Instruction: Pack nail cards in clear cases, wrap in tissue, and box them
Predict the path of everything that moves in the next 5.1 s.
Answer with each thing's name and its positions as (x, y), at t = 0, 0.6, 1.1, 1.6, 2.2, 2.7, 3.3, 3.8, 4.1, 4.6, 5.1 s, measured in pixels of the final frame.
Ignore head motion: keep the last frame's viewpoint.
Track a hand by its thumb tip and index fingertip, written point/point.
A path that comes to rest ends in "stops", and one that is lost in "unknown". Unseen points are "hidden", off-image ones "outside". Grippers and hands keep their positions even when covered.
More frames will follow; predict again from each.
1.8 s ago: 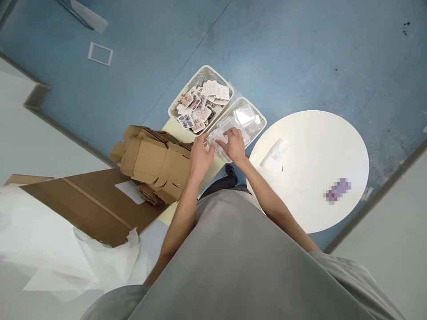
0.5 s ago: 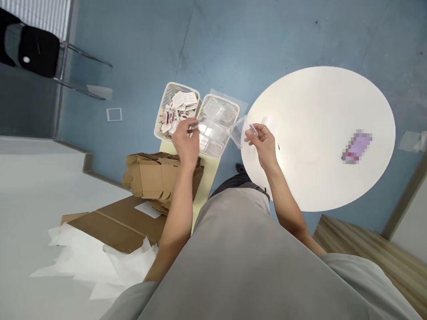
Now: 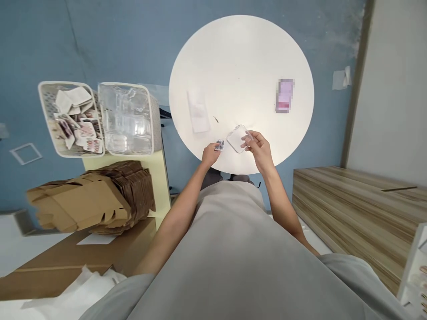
clear plastic hinged case: (238, 139) (252, 154) (255, 165) (258, 158) (263, 154) (261, 151) (251, 145) (253, 148) (253, 151) (243, 153) (244, 148)
nail card with dark blue nails: (220, 145) (233, 155) (233, 155) (233, 155) (220, 144) (223, 145) (244, 153) (250, 157) (252, 158) (244, 154) (243, 149)
left hand: (220, 152)/(222, 146) (259, 166)/(249, 142) (263, 180)/(256, 153) (250, 174)/(247, 149) (223, 144)/(212, 143) (227, 145)/(222, 149) (248, 159)/(241, 149) (252, 156)/(242, 146) (241, 146)/(246, 150) (248, 160)/(238, 147) (222, 167)/(215, 160)
right hand: (246, 135)/(245, 133) (259, 160)/(256, 146) (258, 186)/(258, 163) (277, 159)/(263, 158) (270, 152)/(269, 155) (266, 148)/(267, 154) (258, 144)/(257, 148) (262, 147)/(258, 149) (264, 150)/(256, 141) (247, 160)/(249, 141) (243, 152)/(249, 140)

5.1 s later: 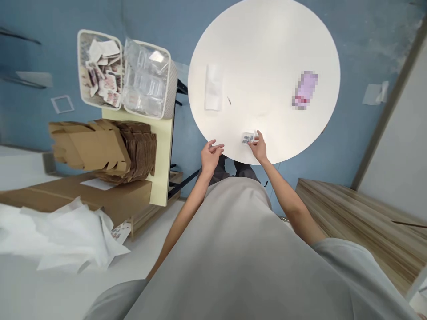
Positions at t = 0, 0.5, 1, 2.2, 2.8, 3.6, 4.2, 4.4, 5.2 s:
white tissue sheet: hidden hidden outside (9, 293) (23, 272) (82, 258) (249, 138) (257, 136) (266, 136)
left hand: (221, 147)/(217, 140) (168, 178)/(166, 170) (56, 302)/(38, 297) (94, 256)/(98, 253) (94, 248)/(74, 244) (73, 233)/(27, 224) (222, 130)/(221, 132) (234, 129)/(233, 130) (246, 137)/(246, 135)
right hand: (247, 140)/(257, 130) (218, 143)/(226, 128) (75, 267)/(77, 238) (77, 237)/(86, 232) (59, 248)/(80, 228) (145, 209)/(163, 195) (278, 136)/(279, 139) (282, 133)/(284, 138) (291, 140)/(290, 143)

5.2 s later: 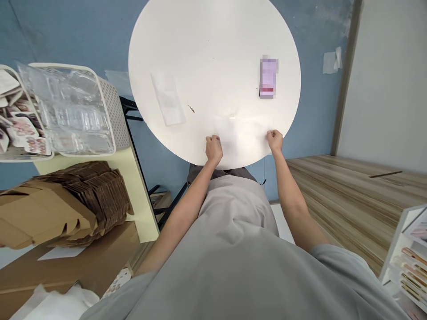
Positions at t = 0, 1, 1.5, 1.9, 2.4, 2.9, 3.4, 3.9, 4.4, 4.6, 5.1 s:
white tissue sheet: (243, 137) (241, 136) (240, 135) (237, 133) (230, 133) (226, 134) (231, 133) (235, 135) (220, 134) (228, 131) (218, 136)
left hand: (223, 142)/(222, 140) (212, 140)/(208, 139) (213, 147)/(212, 147) (228, 148)/(228, 137) (222, 146)/(222, 138) (220, 144)/(218, 139) (234, 142)/(229, 136) (231, 141)/(228, 135) (222, 143)/(217, 141) (227, 140)/(223, 136) (213, 141)/(209, 138)
right hand: (269, 132)/(269, 136) (220, 150)/(221, 135) (222, 150)/(222, 134) (225, 148)/(225, 140) (232, 141)/(232, 143) (233, 140)/(233, 141) (236, 145)/(231, 141) (243, 138)/(242, 135) (220, 147)/(225, 139) (227, 142)/(230, 141) (217, 138)/(220, 143)

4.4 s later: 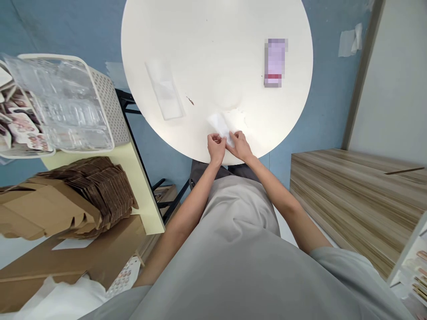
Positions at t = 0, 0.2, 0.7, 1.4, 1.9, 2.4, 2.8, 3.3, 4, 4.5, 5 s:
white tissue sheet: (222, 128) (230, 125) (219, 130) (173, 95) (174, 91) (163, 88) stops
brown cardboard mailer box: (43, 212) (43, 212) (43, 212) (43, 212) (43, 212) (43, 212) (43, 212) (43, 209) (3, 214) (137, 144) (223, 124)
left hand: (224, 137)/(218, 135) (229, 134)/(224, 130) (213, 135)/(209, 132) (160, 90)/(155, 91) (164, 97)/(161, 93) (152, 113)/(151, 108) (97, 186)/(95, 180) (95, 201)/(97, 197) (61, 239)/(69, 221) (133, 183)/(125, 167) (200, 145)/(202, 138)
right hand: (221, 142)/(227, 133) (229, 136)/(232, 136) (217, 133)/(222, 138) (167, 89)/(176, 94) (167, 90)/(174, 95) (168, 86)/(175, 83) (128, 137)/(135, 135) (79, 192)/(94, 190) outside/(23, 200) (177, 163)/(183, 151) (250, 139)/(253, 142)

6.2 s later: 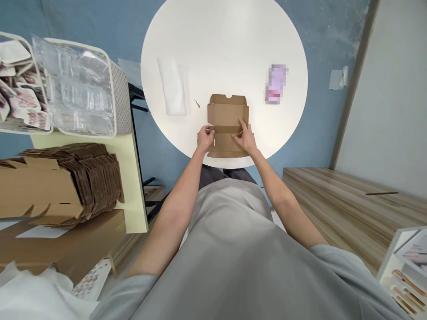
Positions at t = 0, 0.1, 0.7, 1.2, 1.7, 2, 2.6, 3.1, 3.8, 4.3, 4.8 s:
brown cardboard mailer box: (228, 127) (228, 128) (225, 135) (226, 128) (225, 128) (224, 128) (221, 129) (218, 127) (227, 126) (227, 121) (227, 132)
left hand: (213, 132)/(212, 128) (213, 133)/(214, 128) (209, 142)/(211, 133) (205, 141)/(204, 136) (213, 144)/(210, 135) (211, 143)/(212, 140) (211, 143)/(208, 132) (210, 144)/(207, 128) (211, 142)/(212, 123) (177, 111)/(177, 107) (181, 93)/(171, 92)
right hand: (232, 134)/(238, 116) (230, 138)/(238, 118) (232, 156)/(234, 131) (233, 152)/(234, 127) (229, 154)/(233, 128) (227, 155)/(232, 128) (241, 139)/(244, 131) (239, 138)/(236, 136) (240, 142)/(239, 142) (241, 133)/(243, 134) (244, 132)/(247, 134)

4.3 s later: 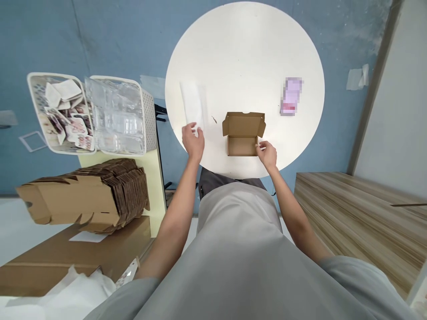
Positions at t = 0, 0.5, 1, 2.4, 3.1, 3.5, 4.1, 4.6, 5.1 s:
white tissue sheet: (193, 107) (195, 109) (217, 162) (244, 145) (243, 143) (242, 142) (237, 151) hidden hidden
brown cardboard mailer box: (243, 134) (243, 144) (244, 142) (241, 138) (241, 137) (241, 137) (242, 144) stops
left hand: (198, 128)/(197, 124) (200, 110)/(191, 108) (219, 169)/(215, 158) (240, 149)/(241, 143) (237, 149)/(240, 142) (234, 150)/(239, 144) (232, 146)/(232, 135) (237, 156)/(229, 138) (238, 156)/(230, 139)
right hand: (257, 145)/(258, 145) (260, 145)/(263, 145) (254, 157)/(256, 147) (250, 145)/(248, 145) (240, 149)/(237, 145) (241, 151)/(236, 146) (242, 152)/(237, 148) (240, 154)/(238, 157) (254, 153)/(260, 141)

